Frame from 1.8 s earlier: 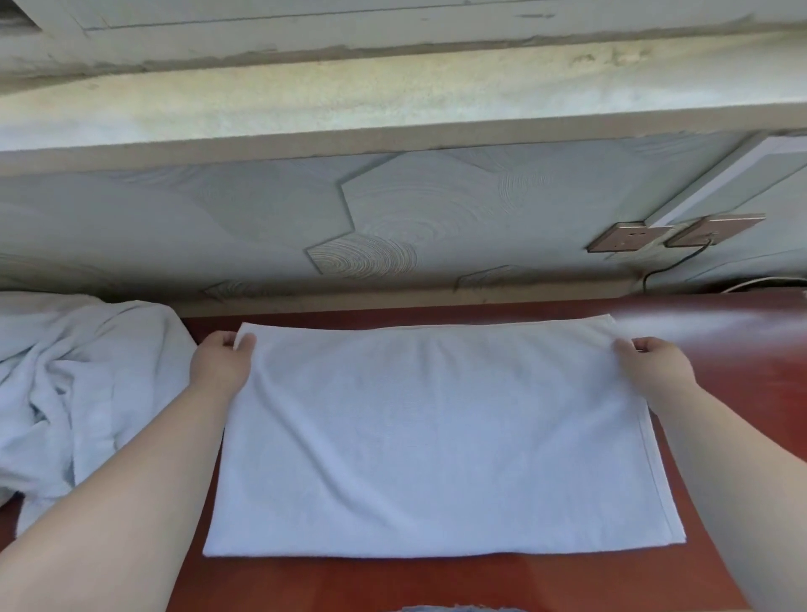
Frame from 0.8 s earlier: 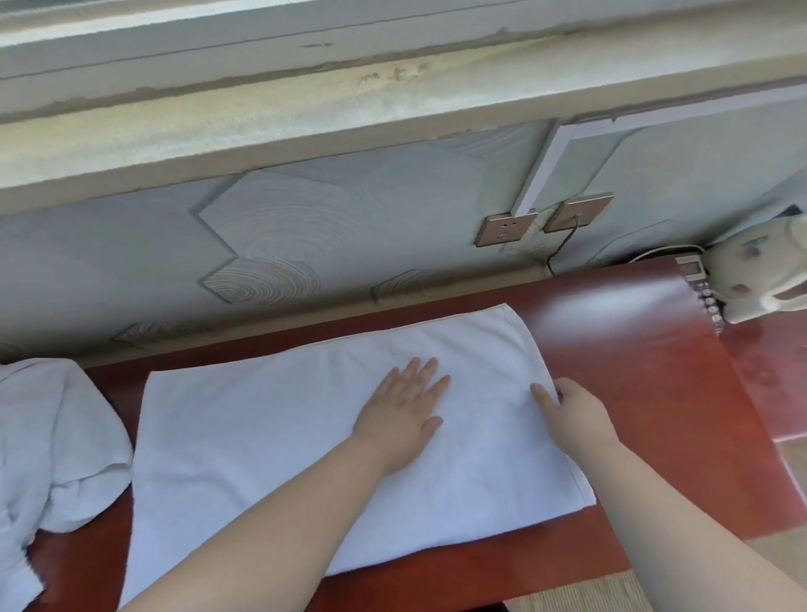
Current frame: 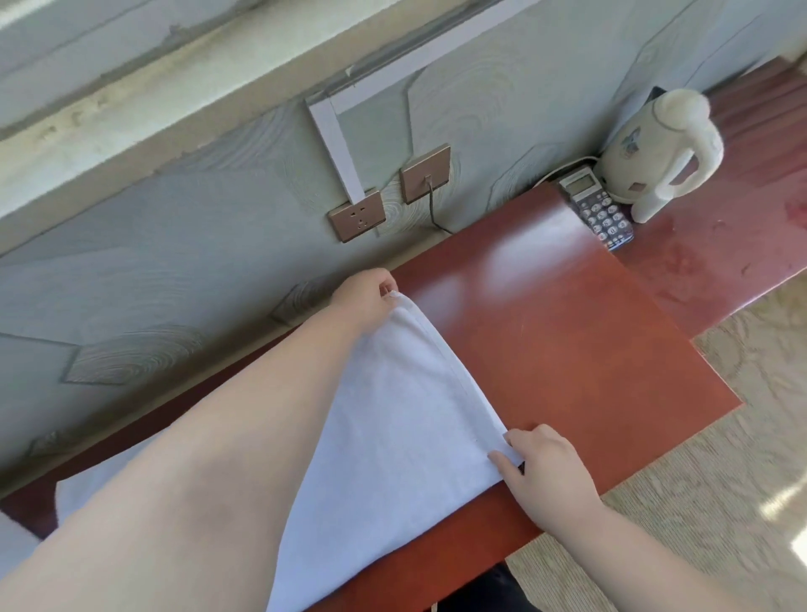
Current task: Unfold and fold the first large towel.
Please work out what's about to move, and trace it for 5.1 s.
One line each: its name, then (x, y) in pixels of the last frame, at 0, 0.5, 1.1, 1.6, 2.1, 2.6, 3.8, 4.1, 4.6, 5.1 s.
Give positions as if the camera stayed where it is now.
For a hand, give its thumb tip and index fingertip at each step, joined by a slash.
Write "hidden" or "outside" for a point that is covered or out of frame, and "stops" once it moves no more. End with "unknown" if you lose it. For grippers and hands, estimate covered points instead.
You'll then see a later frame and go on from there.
large white towel: (340, 467) (330, 454) (346, 464) (332, 466) (336, 466) (353, 463) (318, 482) (286, 481) (285, 482) (292, 478)
left hand: (396, 296)/(393, 298) (391, 322)/(384, 330) (403, 315)/(406, 315) (410, 328)/(411, 327) (403, 298)/(409, 299) (407, 306)/(394, 280) (389, 338)/(376, 295) (403, 500)/(376, 437) (399, 493)/(353, 428) (313, 426)/(293, 388)
right hand: (495, 458)/(511, 464) (509, 476)/(524, 480) (505, 467)/(524, 487) (511, 470)/(508, 478) (513, 469)/(512, 482) (517, 464)/(521, 478) (430, 441)/(439, 386) (375, 366)/(369, 327) (382, 430)/(372, 386) (337, 477)/(335, 427)

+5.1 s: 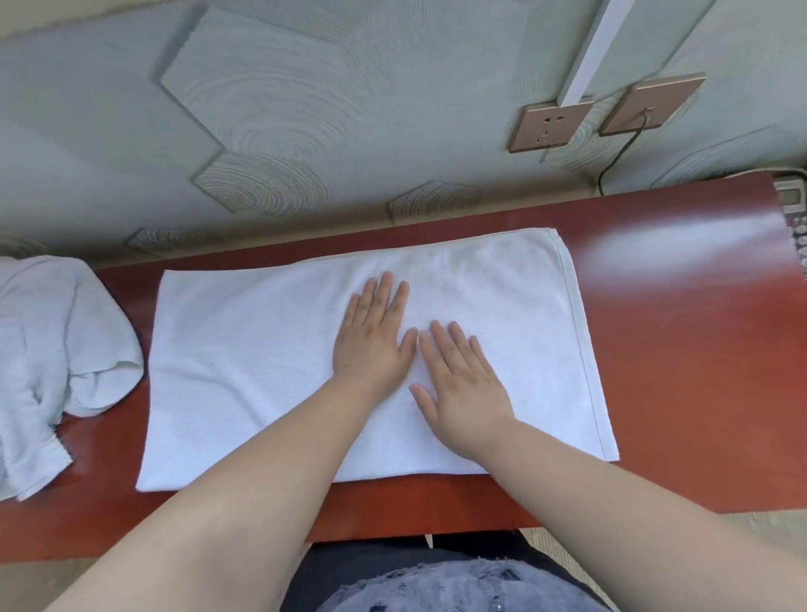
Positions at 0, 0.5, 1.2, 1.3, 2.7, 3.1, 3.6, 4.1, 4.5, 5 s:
large white towel: (372, 366) (370, 363) (362, 348) (356, 344) (328, 360) (330, 368) (313, 387) (318, 387) (310, 354) (259, 433)
left hand: (409, 327)/(399, 284) (351, 317)/(334, 270) (241, 327)/(230, 291) (248, 373)/(232, 331) (167, 501)/(153, 489) (126, 484)/(124, 518) (147, 486)/(150, 478) (137, 481)/(131, 496) (151, 480)/(142, 494) (145, 478)/(147, 511)
right hand: (418, 384)/(428, 337) (365, 309)/(383, 260) (270, 321)/(275, 275) (264, 321)/(275, 274) (235, 490)/(216, 438) (218, 471)/(199, 443) (218, 458)/(192, 436) (204, 478)/(189, 435) (168, 414)/(160, 375) (152, 312)/(140, 262)

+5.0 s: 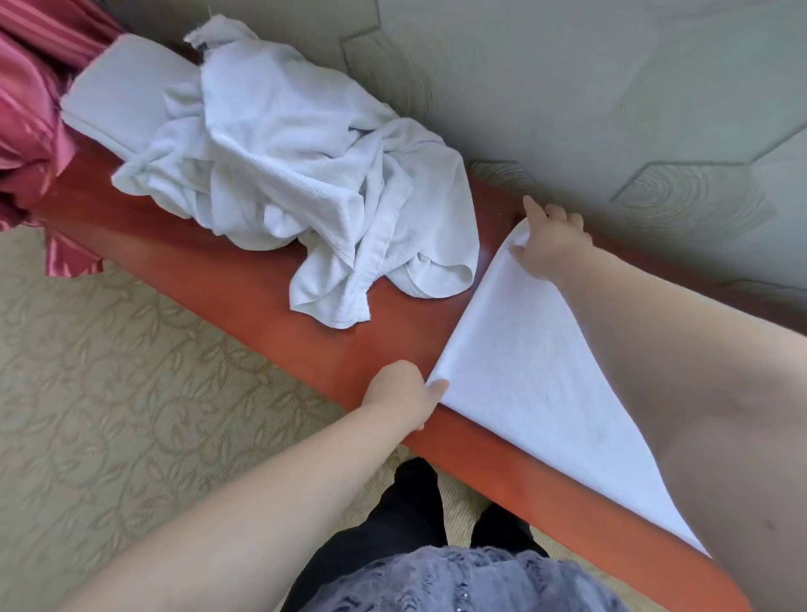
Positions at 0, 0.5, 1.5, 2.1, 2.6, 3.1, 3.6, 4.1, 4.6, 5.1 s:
large white towel: (580, 416) (616, 426) (745, 462) (743, 455) (735, 446) (737, 438) (734, 453) (741, 448) (745, 451) (765, 492)
left hand: (437, 379)/(421, 406) (438, 403)/(439, 400) (686, 530)/(685, 520) (619, 523)/(641, 489) (577, 457)/(605, 419) (587, 498)/(615, 440) (644, 466)/(653, 406) (643, 489)/(646, 396) (793, 485)/outside outside
right hand: (514, 246)/(532, 199) (536, 248)/(537, 238) (779, 352)/(750, 342) (770, 357)/(768, 308) (729, 367)/(745, 316) (615, 335)/(624, 292) (687, 365)/(711, 323) (657, 507)/(681, 455) outside outside

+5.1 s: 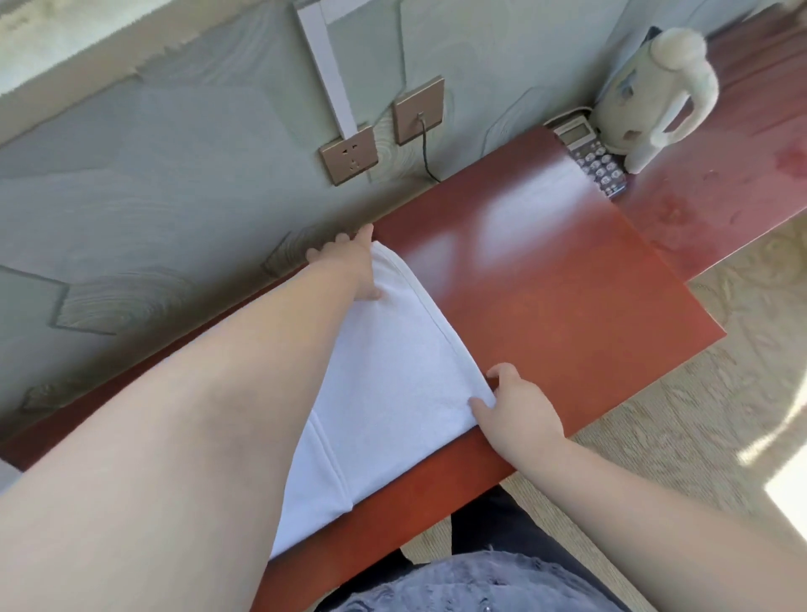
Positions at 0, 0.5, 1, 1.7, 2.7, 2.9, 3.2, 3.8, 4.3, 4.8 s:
large white towel: (359, 404) (360, 391) (238, 435) (230, 454) (235, 441) (228, 448) (232, 443) (234, 437) (254, 449) (312, 444)
left hand: (382, 294)/(364, 230) (380, 251)/(379, 242) (217, 290)/(238, 289) (168, 385)/(152, 358) (176, 382)/(159, 365) (165, 400)/(127, 375) (245, 428)/(208, 392) (281, 495)/(232, 452) (189, 484)/(180, 490) (255, 443)/(257, 448)
right hand: (475, 398)/(490, 381) (498, 397)/(519, 406) (327, 519)/(345, 512) outside/(253, 558) (270, 578)/(241, 519) (304, 555)/(274, 503) (259, 457)/(246, 410) (221, 362)/(211, 317) (325, 345)/(366, 336) (402, 379)/(413, 378)

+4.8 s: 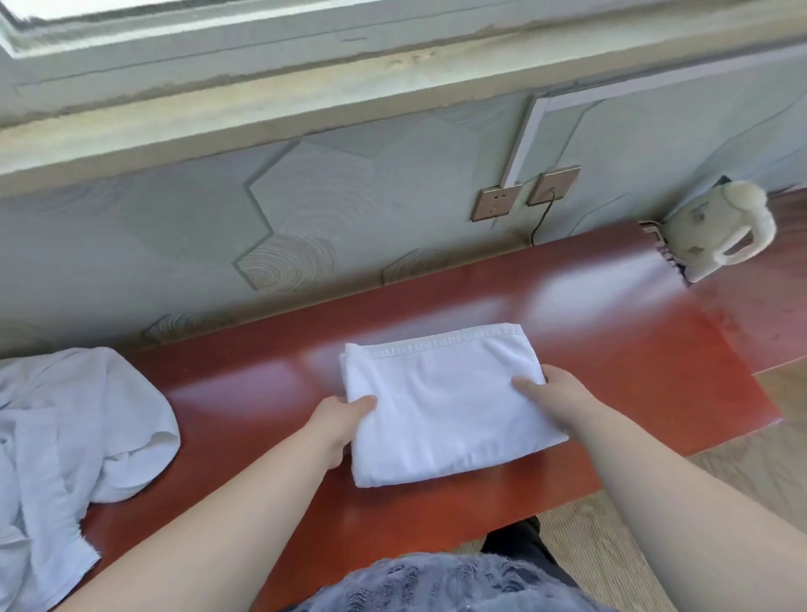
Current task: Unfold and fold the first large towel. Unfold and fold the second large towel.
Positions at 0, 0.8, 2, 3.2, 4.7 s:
large white towel: (448, 404) (600, 276) stops
large white towel with frayed edge: (69, 448) (69, 448) (69, 448) outside (135, 420)
left hand: (375, 401)/(370, 409) (527, 269)/(517, 286) (448, 311)/(417, 306) (26, 572)/outside (200, 453)/(200, 464)
right hand: (514, 378)/(519, 382) (660, 247)/(665, 246) (548, 271)/(540, 248) (31, 499)/(53, 476) (355, 324)/(355, 335)

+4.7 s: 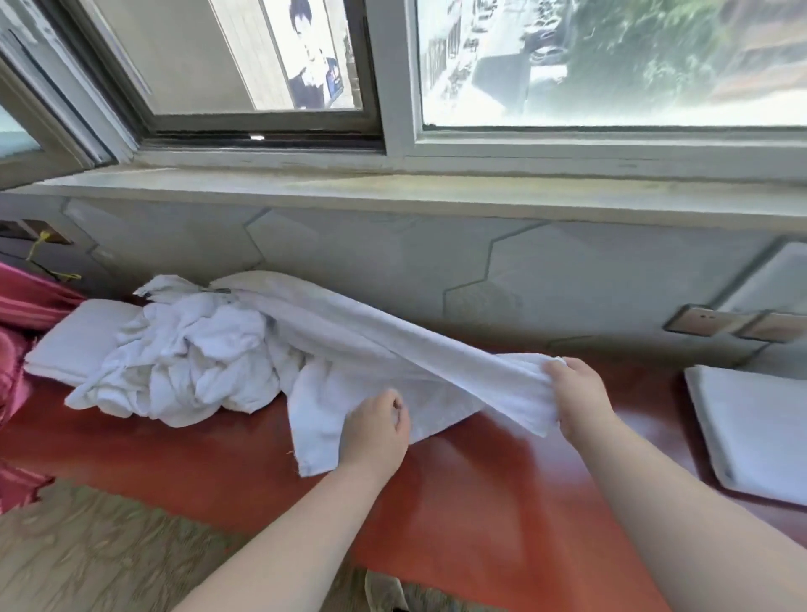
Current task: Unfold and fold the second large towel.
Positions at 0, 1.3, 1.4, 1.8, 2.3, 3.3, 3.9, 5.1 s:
large white towel with frayed edge: (378, 366) (422, 397) (417, 396) (474, 400) (473, 391) (524, 435) (646, 483) (543, 442)
left hand: (400, 409)/(398, 417) (468, 374)/(441, 366) (469, 367)/(437, 364) (517, 335)/(515, 331) (396, 438)/(390, 393) (488, 557)/(472, 560) outside (415, 416)/(411, 408)
right hand: (546, 369)/(542, 378) (653, 419)/(661, 408) (668, 425)/(671, 423) (756, 404)/(752, 399) (482, 490)/(487, 463) (625, 591)/(627, 592) (661, 568)/(654, 555) (493, 460)/(501, 440)

